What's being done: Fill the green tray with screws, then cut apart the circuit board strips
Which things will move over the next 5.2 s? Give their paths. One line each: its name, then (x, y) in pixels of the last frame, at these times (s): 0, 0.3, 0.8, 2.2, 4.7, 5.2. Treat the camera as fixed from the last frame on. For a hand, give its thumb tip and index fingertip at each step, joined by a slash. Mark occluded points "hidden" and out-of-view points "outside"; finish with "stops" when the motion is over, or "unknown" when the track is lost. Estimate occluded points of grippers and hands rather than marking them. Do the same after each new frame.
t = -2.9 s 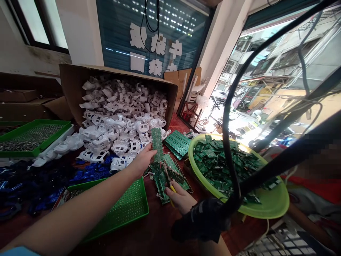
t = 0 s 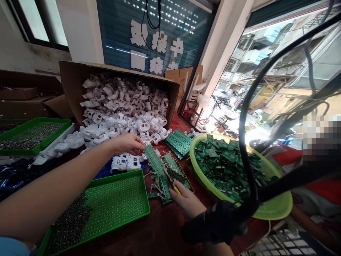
green circuit board strip: (153, 156) (152, 161) (148, 145) (138, 166) (134, 187) (132, 187)
yellow-handled cutting pliers: (173, 184) (172, 184) (174, 183) (170, 186) (164, 196) (165, 191)
left hand: (146, 148)/(145, 148) (145, 155)/(144, 152) (139, 146)/(138, 145) (131, 167)/(127, 169) (137, 174)/(139, 174) (122, 188)/(119, 192)
right hand: (170, 189)/(171, 191) (169, 190)/(171, 192) (170, 188)/(171, 190) (167, 189)/(169, 194) (162, 198)/(161, 200) (163, 194)/(157, 193)

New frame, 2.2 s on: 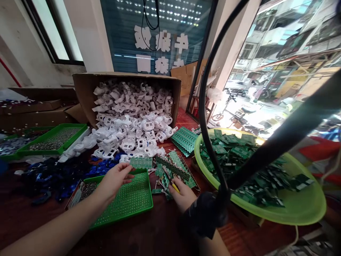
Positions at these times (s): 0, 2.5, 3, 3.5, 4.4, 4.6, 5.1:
green circuit board strip: (141, 163) (138, 183) (136, 183) (136, 181) (141, 183) (151, 191) (149, 193)
yellow-handled cutting pliers: (172, 182) (166, 192) (166, 187) (160, 192) (169, 183) (171, 182) (174, 181)
left hand: (133, 163)/(131, 166) (140, 170)/(142, 171) (127, 183)/(125, 187) (130, 179)/(127, 183) (130, 179)/(129, 178) (139, 183)/(139, 182) (138, 194)/(138, 181)
right hand: (168, 185)/(172, 190) (163, 193)/(163, 195) (164, 189)/(160, 189) (158, 195)/(154, 193) (163, 185)/(159, 186) unknown

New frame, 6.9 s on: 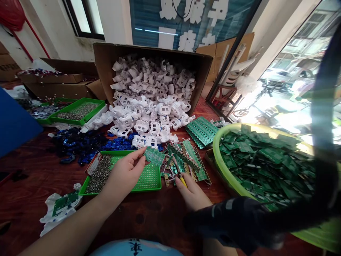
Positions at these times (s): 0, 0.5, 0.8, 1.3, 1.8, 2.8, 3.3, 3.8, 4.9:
yellow-handled cutting pliers: (180, 176) (176, 179) (175, 180) (174, 179) (173, 180) (174, 178) stops
left hand: (148, 157)/(145, 147) (150, 157)/(149, 149) (146, 155)/(146, 147) (145, 156)/(146, 148) (148, 159)/(148, 151) (153, 158)/(153, 149) (148, 154)/(148, 148) (153, 158)/(154, 151) (155, 160)/(157, 152)
right hand: (176, 177)/(176, 181) (172, 181)/(170, 182) (172, 182)/(169, 183) (172, 182)/(168, 183) (170, 183)/(166, 185) (170, 180)/(169, 185) (171, 180)/(169, 175) (170, 182)/(167, 182) (169, 181)/(166, 182)

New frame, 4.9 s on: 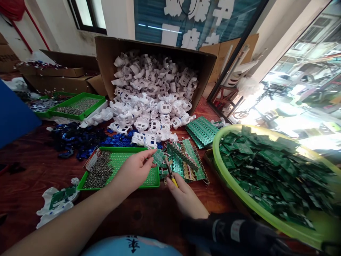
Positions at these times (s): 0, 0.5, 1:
right hand: (168, 179)/(165, 180) (168, 181)/(165, 182) (167, 180)/(167, 187)

